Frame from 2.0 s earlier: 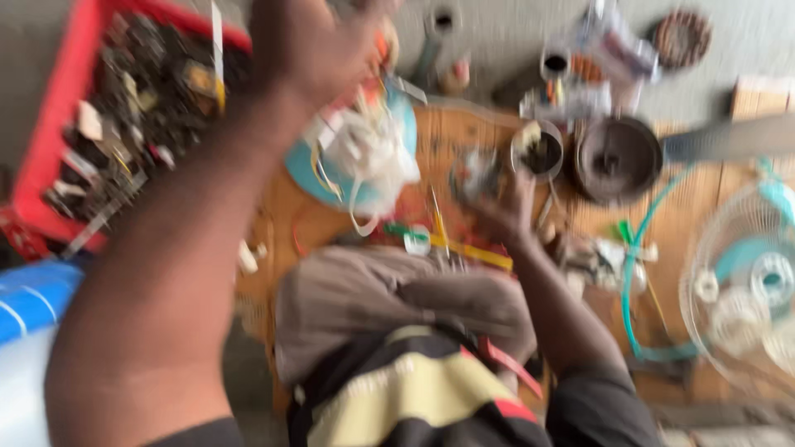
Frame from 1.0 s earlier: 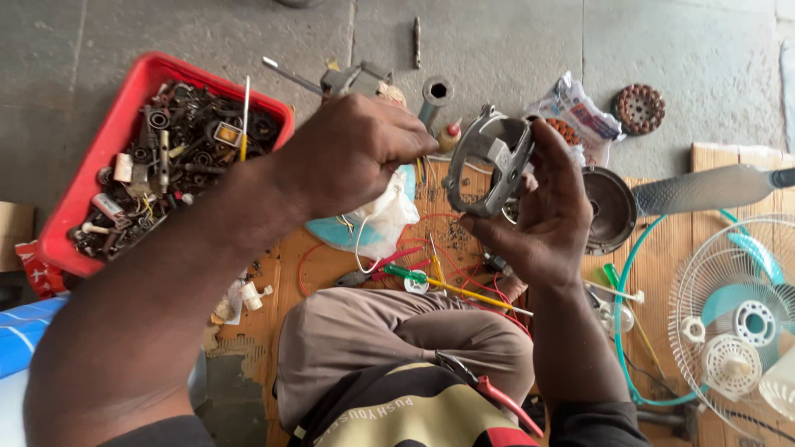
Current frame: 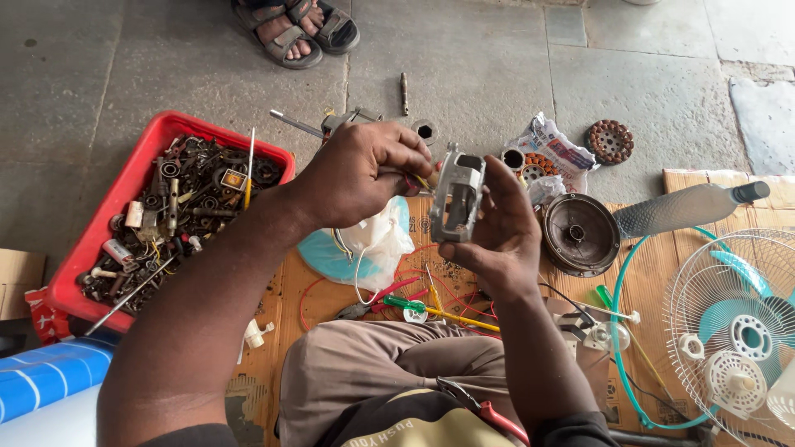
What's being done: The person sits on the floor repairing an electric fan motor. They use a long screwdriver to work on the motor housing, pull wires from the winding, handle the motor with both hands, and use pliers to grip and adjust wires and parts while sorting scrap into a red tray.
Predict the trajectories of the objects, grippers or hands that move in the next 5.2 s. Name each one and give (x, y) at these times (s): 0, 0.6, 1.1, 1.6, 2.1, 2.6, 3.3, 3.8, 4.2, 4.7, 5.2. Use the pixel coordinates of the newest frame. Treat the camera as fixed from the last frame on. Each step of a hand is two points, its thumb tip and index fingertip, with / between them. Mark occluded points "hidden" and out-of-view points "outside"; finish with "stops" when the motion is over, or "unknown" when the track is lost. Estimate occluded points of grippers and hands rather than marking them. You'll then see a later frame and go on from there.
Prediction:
grey metal motor end cover: (457, 197) (462, 174) (448, 173) (442, 170) (418, 168) (419, 190) (413, 198) stops
left hand: (412, 185)/(433, 170) (432, 178)/(442, 162) (427, 179)/(437, 163) (417, 184)/(431, 168) (395, 183)/(408, 164) (315, 66)/(349, 60) (228, 65)/(293, 46) (247, 66)/(296, 77) (320, 93)/(322, 75) (356, 97)/(356, 65) (339, 74)/(344, 72)
right hand: (445, 253)/(487, 158) (445, 220)/(487, 146) (444, 225)/(460, 143) (440, 228)/(458, 130) (422, 226)/(436, 130) (415, 240)/(446, 151) (408, 246)/(440, 166) (405, 244)/(440, 165) (403, 245)/(441, 165) stops

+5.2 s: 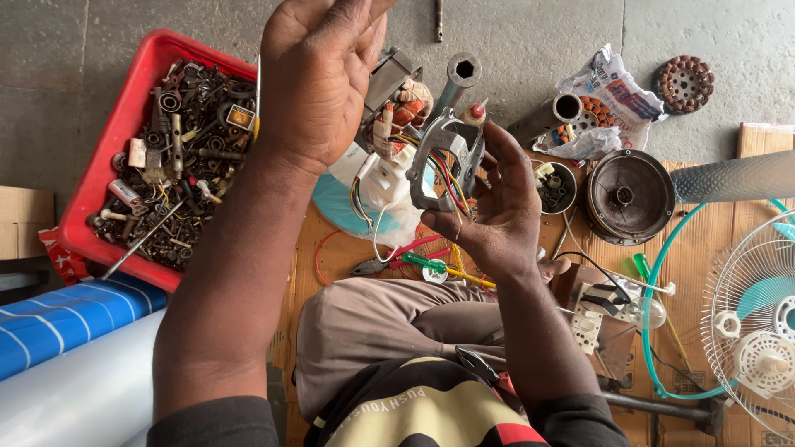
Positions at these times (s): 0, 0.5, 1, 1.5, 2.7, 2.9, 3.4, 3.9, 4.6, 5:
grey metal motor end cover: (447, 163) (437, 155) (450, 151) (458, 144) (446, 117) (436, 115) (434, 116) (428, 104) (421, 132) (421, 130)
fan motor with shaft and coloured wires: (393, 94) (393, 94) (393, 90) (386, 97) (371, 97) (376, 100) (370, 99) (373, 97) (370, 103) (367, 97)
left hand: outside (418, 33)/(405, 3) (428, 44)/(413, 19) (432, 41)/(429, 47) (443, 34)/(444, 42) (440, 40)/(439, 44) (435, 24)/(431, 47) (433, 169)/(343, 39) (426, 168)/(367, 51) (432, 167)/(367, 46)
right hand: (427, 222)/(485, 125) (414, 215)/(483, 122) (425, 205)/(494, 119) (434, 195)/(488, 110) (425, 173)/(479, 83) (409, 171)/(467, 87) (404, 170)/(469, 83) (419, 160)/(466, 73) (491, 56)/(414, 51) (496, 61)/(415, 46)

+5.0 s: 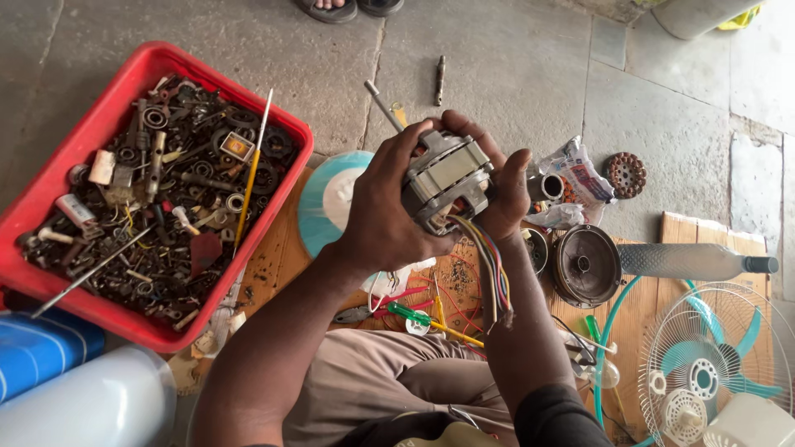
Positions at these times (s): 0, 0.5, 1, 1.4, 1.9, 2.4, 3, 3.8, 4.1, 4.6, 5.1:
grey metal motor end cover: (455, 199) (458, 196) (465, 175) (469, 171) (443, 171) (431, 179) (423, 177) (432, 167) (432, 166) (425, 158) (428, 171)
fan motor with shaft and coloured wires: (443, 175) (444, 174) (441, 162) (438, 160) (419, 160) (412, 158) (407, 156) (410, 157) (411, 155) (409, 145) (405, 155)
red-handled pliers: (492, 445) (492, 445) (492, 445) (492, 445) (533, 424) (542, 282) (461, 250) (544, 244) (529, 244) (532, 261) (529, 267)
left hand: (460, 233)/(427, 120) (468, 226)/(421, 119) (479, 238)/(415, 104) (527, 158)/(452, 107) (474, 140)/(417, 114) (458, 149)/(420, 87) (446, 150)/(416, 83) (441, 178)/(431, 96) (443, 184)/(435, 100) (451, 137)/(406, 68) (460, 136)/(410, 70)
right hand: (534, 152)/(450, 120) (538, 132)/(454, 120) (545, 376)/(540, 365) (520, 417)/(517, 406) outside/(513, 435) (511, 280)/(491, 258) (462, 250)/(422, 232) (533, 249)/(490, 213) (518, 246)/(464, 222) (517, 253)/(470, 233) (511, 260)/(470, 232)

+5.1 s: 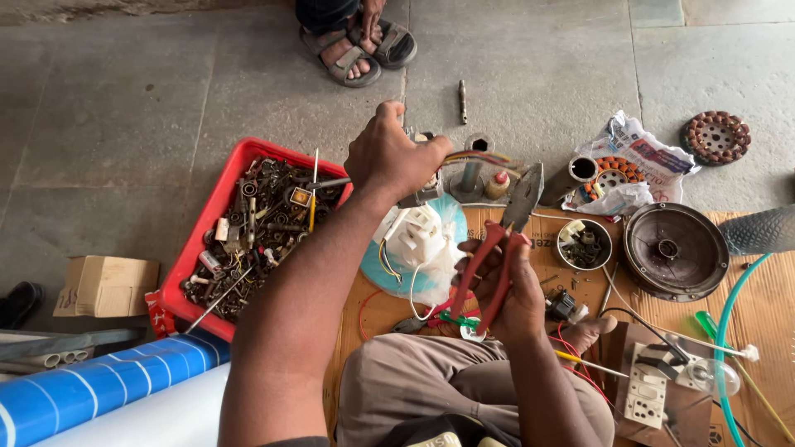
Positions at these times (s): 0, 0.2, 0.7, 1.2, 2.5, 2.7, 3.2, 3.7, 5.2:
red-handled pliers: (503, 242) (486, 243) (475, 243) (474, 241) (486, 243) (487, 239) (475, 238) (475, 236) (493, 249)
left hand: (444, 143)/(395, 103) (441, 143)/(397, 107) (442, 141)/(397, 110) (445, 141)/(399, 113) (444, 179)/(429, 132) (447, 182)/(431, 131) (444, 191)/(430, 135) (445, 197)/(431, 140) (452, 180)/(426, 132)
right hand: (530, 248)/(488, 228) (515, 245)/(473, 231) (511, 246)/(458, 232) (502, 241)/(450, 235) (528, 244)/(481, 237) (524, 237)/(467, 234) (511, 236)/(463, 233) (512, 234)/(460, 239) (498, 254)/(480, 259)

